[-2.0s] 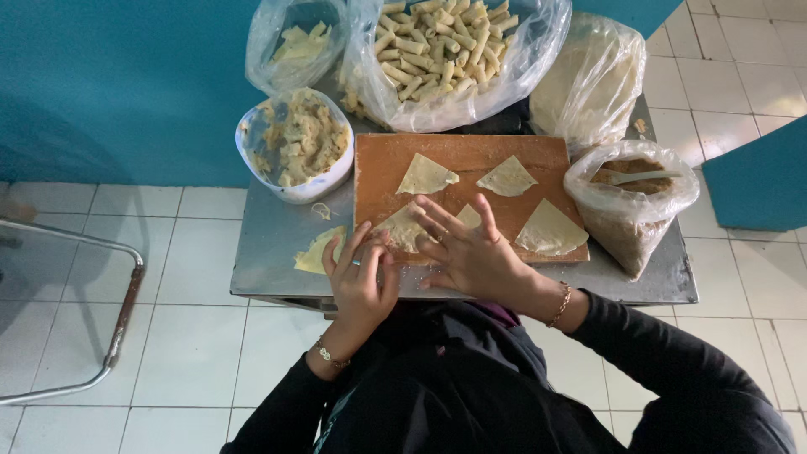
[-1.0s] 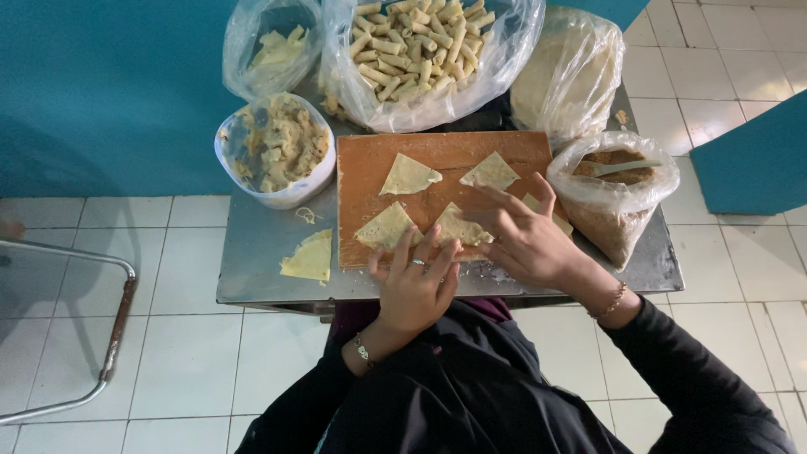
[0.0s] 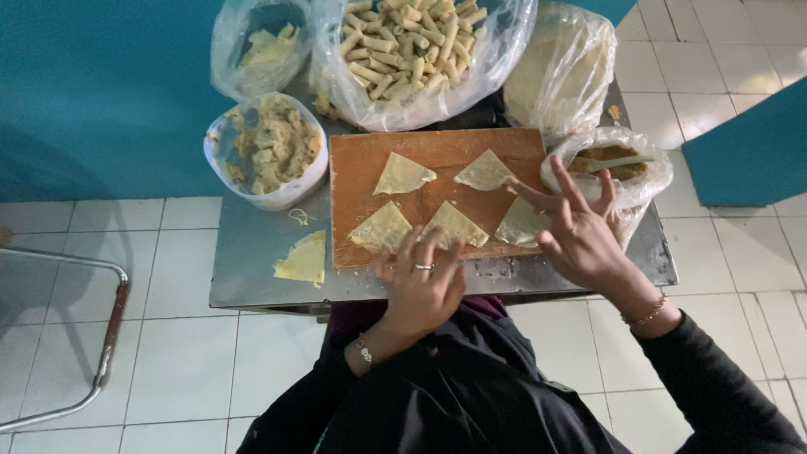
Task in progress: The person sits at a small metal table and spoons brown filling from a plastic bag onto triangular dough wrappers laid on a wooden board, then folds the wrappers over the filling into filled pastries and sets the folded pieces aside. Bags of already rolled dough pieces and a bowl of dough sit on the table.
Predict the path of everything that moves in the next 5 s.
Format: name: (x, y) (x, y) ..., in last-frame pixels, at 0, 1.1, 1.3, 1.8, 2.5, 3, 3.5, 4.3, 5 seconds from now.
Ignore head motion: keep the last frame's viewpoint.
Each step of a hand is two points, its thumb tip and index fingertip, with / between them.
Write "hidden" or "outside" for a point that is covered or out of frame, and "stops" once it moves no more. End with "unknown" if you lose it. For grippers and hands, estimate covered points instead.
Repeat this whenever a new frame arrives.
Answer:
left hand: (466, 266)/(460, 238) (508, 272)/(508, 244) (483, 278)/(485, 262) (385, 264)/(390, 252) (384, 246)/(385, 233) (385, 202)/(395, 188) (385, 200)/(396, 191) (384, 202)/(395, 194) (388, 204)/(394, 177)
right hand: (542, 233)/(547, 170) (521, 226)/(523, 198) (482, 229)/(458, 200) (474, 221)/(462, 199) (443, 213)/(429, 186) (421, 188)/(405, 174) (427, 191)/(395, 157) (424, 193)/(393, 157) (461, 192)/(441, 171)

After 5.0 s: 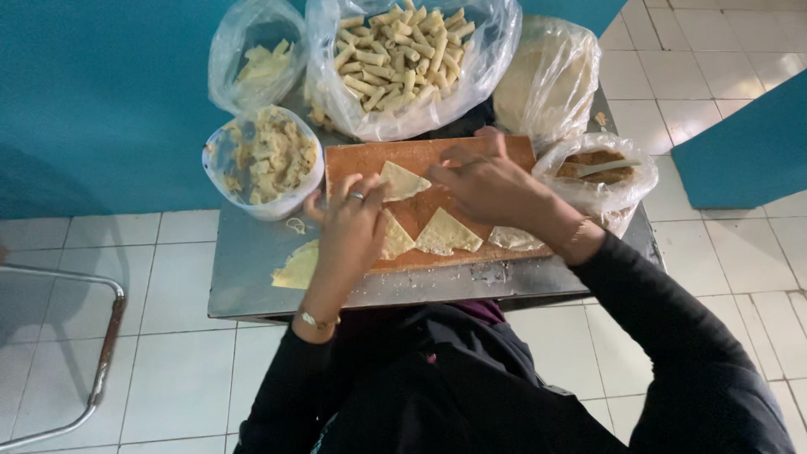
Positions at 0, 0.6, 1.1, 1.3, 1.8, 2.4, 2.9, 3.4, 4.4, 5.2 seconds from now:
left hand: (384, 212)/(389, 185) (510, 277)/(511, 245) (509, 276)/(506, 244) (509, 276)/(506, 245) (507, 276)/(505, 245) (506, 277)/(505, 246) (505, 276)/(503, 247) (485, 258)/(482, 238) (465, 218)/(463, 194) (410, 208)/(406, 194)
right hand: (455, 199)/(435, 179) (524, 247)/(520, 205) (533, 234)/(523, 203) (534, 238)/(518, 202) (540, 228)/(537, 203) (543, 227)/(533, 199) (569, 222)/(584, 175) (503, 180)/(480, 160) (485, 208)/(473, 177) (483, 205)/(474, 167)

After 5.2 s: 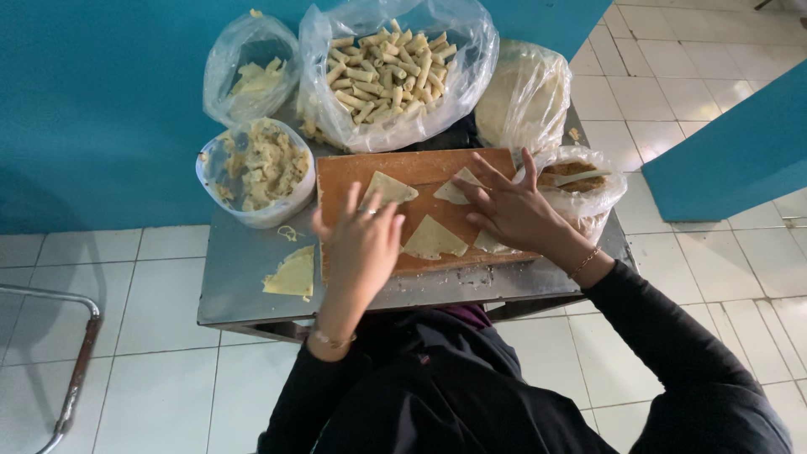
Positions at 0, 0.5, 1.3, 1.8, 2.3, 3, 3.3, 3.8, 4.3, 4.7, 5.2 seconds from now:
left hand: (398, 218)/(394, 205) (372, 224)/(366, 207) (369, 222)/(366, 209) (368, 224)/(367, 209) (369, 224)/(366, 209) (353, 224)/(356, 213) (353, 225)/(356, 214) (352, 225)/(356, 212) (352, 222)/(354, 214) (336, 214)/(343, 212) (323, 213)/(333, 215)
right hand: (468, 216)/(458, 179) (465, 198)/(466, 172) (402, 207)/(386, 175) (399, 215)/(386, 177) (405, 204)/(410, 188) (406, 204)/(408, 189) (416, 218)/(405, 201) (410, 226)/(396, 189) (412, 243)/(420, 211) (593, 169)/(614, 179) (590, 177)/(599, 178)

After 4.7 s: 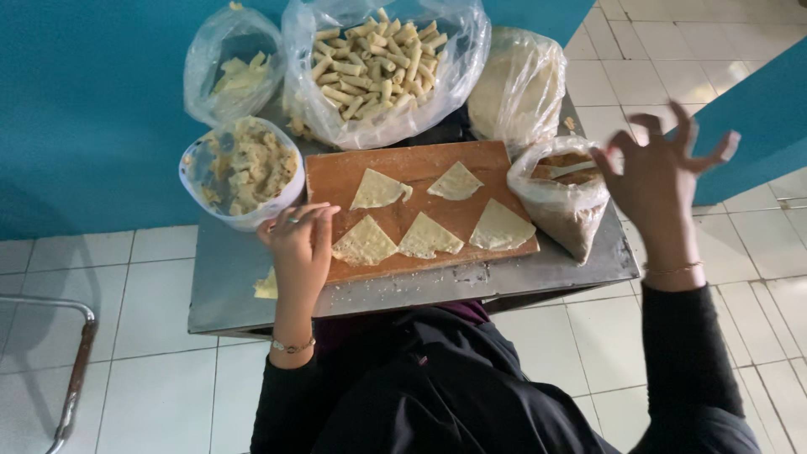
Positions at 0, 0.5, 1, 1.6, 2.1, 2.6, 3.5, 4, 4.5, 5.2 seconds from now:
white plastic spoon: (575, 168) (573, 169) (572, 167) (555, 167) (461, 214) (453, 210) (402, 218) (394, 221) (392, 218) (403, 178)
left hand: (328, 213)/(336, 210) (315, 213)/(325, 213) (312, 214)/(324, 215) (344, 232)/(351, 222) (413, 260)/(415, 244) (413, 260)/(414, 239) (350, 258)/(357, 243) (353, 263)/(359, 247) (355, 266)/(362, 250) (367, 235)/(373, 217)
right hand: (590, 158)/(610, 167) (586, 167)/(595, 167) (595, 156)/(595, 162) (587, 153)/(579, 160) (478, 198)/(479, 193) (472, 197)/(470, 187) (422, 203)/(425, 200) (414, 207)/(412, 200) (412, 207)/(411, 201) (428, 162)/(434, 166)

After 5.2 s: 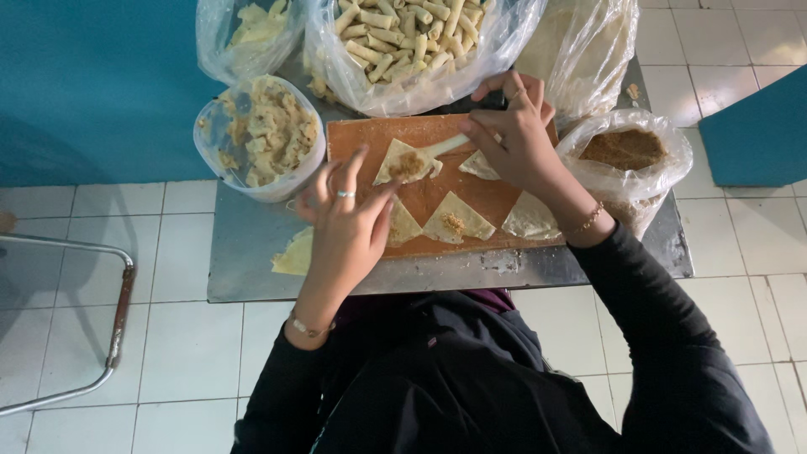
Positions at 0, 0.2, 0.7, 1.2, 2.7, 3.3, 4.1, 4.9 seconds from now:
white plastic spoon: (432, 151) (430, 143) (428, 143) (428, 141) (453, 134) (517, 139) (562, 202) (553, 207)
left hand: (391, 208)/(398, 189) (385, 190)/(397, 164) (385, 188)/(395, 159) (383, 195)/(398, 166) (367, 195)/(374, 132) (389, 194)/(402, 137) (484, 237)/(514, 208) (498, 232)/(522, 221)
right hand: (461, 131)/(468, 135) (459, 127)/(466, 127) (450, 128)/(458, 125) (449, 126)/(459, 123) (484, 116)/(494, 127) (551, 128)/(558, 133) (593, 201)/(600, 199) (585, 215)/(595, 206)

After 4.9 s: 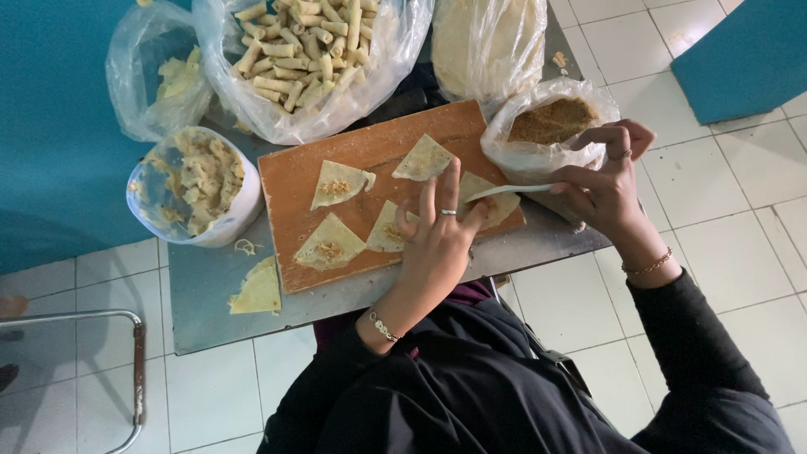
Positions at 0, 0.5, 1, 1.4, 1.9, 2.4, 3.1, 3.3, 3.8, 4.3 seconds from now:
white plastic spoon: (511, 189) (515, 190) (592, 117) (561, 115) (516, 103) (455, 124) (488, 110) (585, 96) (570, 113) (570, 113)
left hand: (465, 223)/(486, 208) (462, 236)/(471, 217) (480, 213)/(471, 212) (462, 202)/(456, 199) (416, 171)/(429, 154) (404, 168)/(424, 147) (405, 176)/(409, 162) (376, 220)/(363, 226) (391, 239)/(379, 233) (395, 234)/(389, 233)
right hand: (545, 189)/(556, 178) (549, 184)/(558, 176) (633, 118)/(633, 131) (583, 101)/(588, 99) (549, 84)/(551, 82) (475, 105)/(485, 100) (520, 88)/(521, 89) (632, 76)/(628, 87) (450, 225)/(462, 207) (434, 228)/(446, 215)

